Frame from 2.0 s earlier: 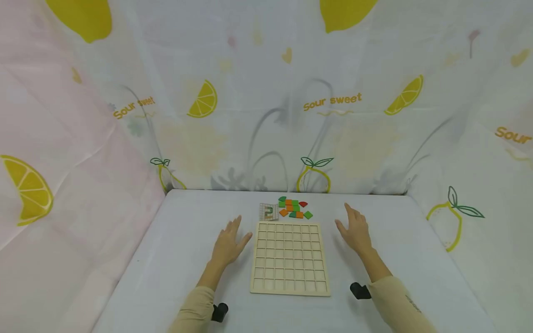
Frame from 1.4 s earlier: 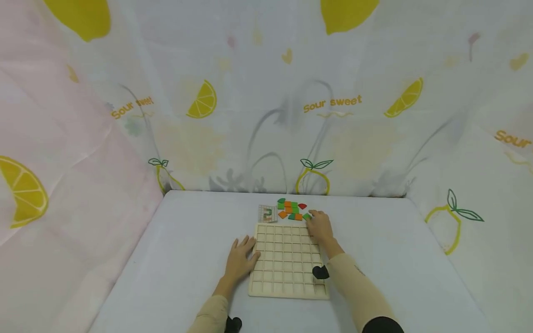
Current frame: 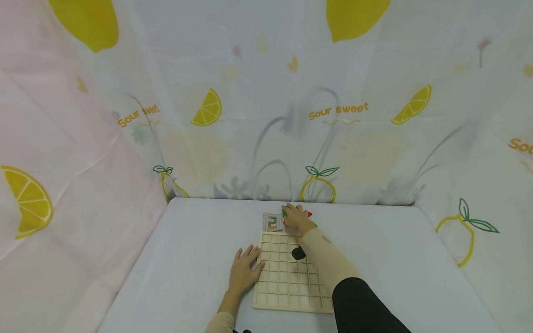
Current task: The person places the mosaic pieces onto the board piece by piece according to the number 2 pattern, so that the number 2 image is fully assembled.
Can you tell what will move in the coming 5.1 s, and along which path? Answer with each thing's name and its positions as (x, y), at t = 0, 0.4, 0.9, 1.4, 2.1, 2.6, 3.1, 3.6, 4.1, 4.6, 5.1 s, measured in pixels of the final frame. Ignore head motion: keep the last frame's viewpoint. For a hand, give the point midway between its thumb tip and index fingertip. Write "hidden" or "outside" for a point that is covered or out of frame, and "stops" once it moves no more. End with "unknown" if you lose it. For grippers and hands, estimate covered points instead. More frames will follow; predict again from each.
dark green rounded mosaic piece: (285, 208) (290, 209) (296, 210) (303, 211) (314, 239) (309, 243) (309, 246) (309, 247) (302, 248) (300, 246) (311, 242)
right hand: (279, 212) (278, 215) (283, 218) (298, 212) (313, 239) (306, 243) (303, 246) (304, 248) (302, 248) (296, 247) (306, 243)

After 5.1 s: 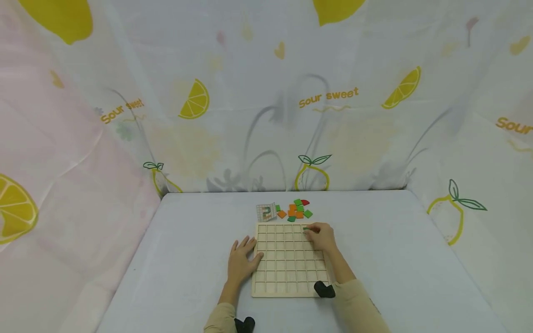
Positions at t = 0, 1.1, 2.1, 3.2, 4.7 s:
right hand: (302, 231) (303, 228) (293, 232) stops

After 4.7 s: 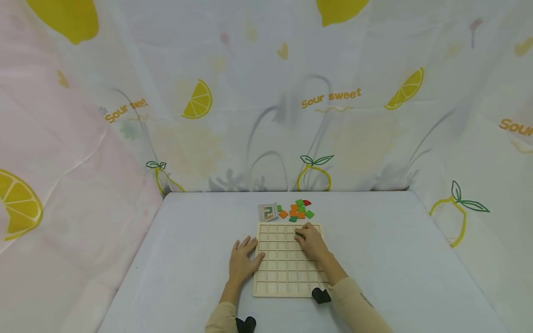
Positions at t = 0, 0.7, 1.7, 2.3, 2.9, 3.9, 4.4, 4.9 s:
light green square mosaic piece: (309, 214) (309, 214) (309, 214) (312, 213) (296, 227) (289, 236) stops
right hand: (291, 234) (292, 237) (310, 215) (307, 214) (291, 229) (282, 240) (284, 240) (294, 224)

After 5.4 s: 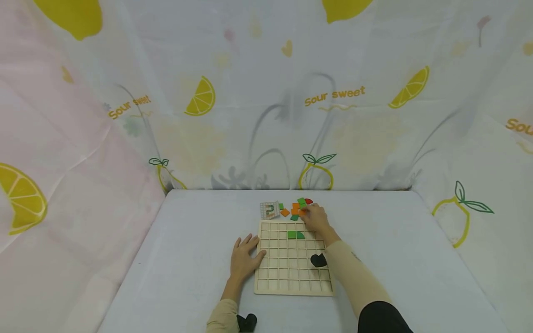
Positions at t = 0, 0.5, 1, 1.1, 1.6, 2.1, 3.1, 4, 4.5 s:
orange square mosaic piece: (303, 213) (304, 215) (284, 231) (282, 234) stops
right hand: (297, 214) (298, 216) (278, 232) (276, 235) (275, 237) (275, 239) (275, 238) (306, 223) (295, 216)

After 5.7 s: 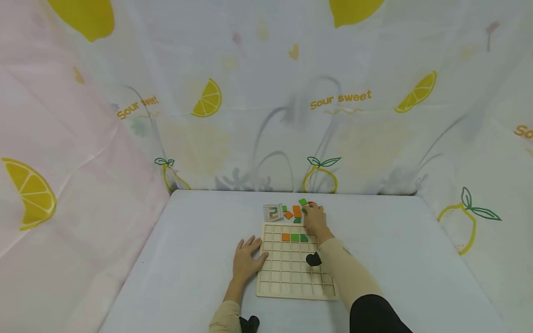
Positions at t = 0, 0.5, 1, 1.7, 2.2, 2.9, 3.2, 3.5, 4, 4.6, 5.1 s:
light green square mosaic piece: (305, 209) (308, 212) (312, 214) (305, 242) hidden hidden hidden (305, 246) stops
right hand: (299, 211) (305, 213) (307, 217) (300, 242) (297, 246) (295, 248) (294, 246) (296, 241) (306, 215) (294, 210) (290, 213)

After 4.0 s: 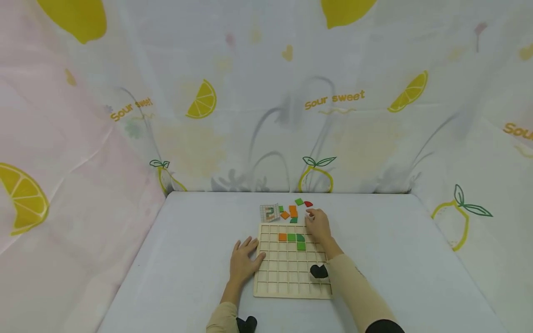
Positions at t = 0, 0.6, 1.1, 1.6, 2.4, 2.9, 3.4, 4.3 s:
dark green rounded mosaic piece: (294, 220) (294, 220) (294, 220) (294, 219) (305, 217) (299, 217) (300, 216) (307, 215)
right hand: (302, 215) (290, 210) (286, 213) (287, 215) (302, 213) (302, 217) (293, 216) (304, 218)

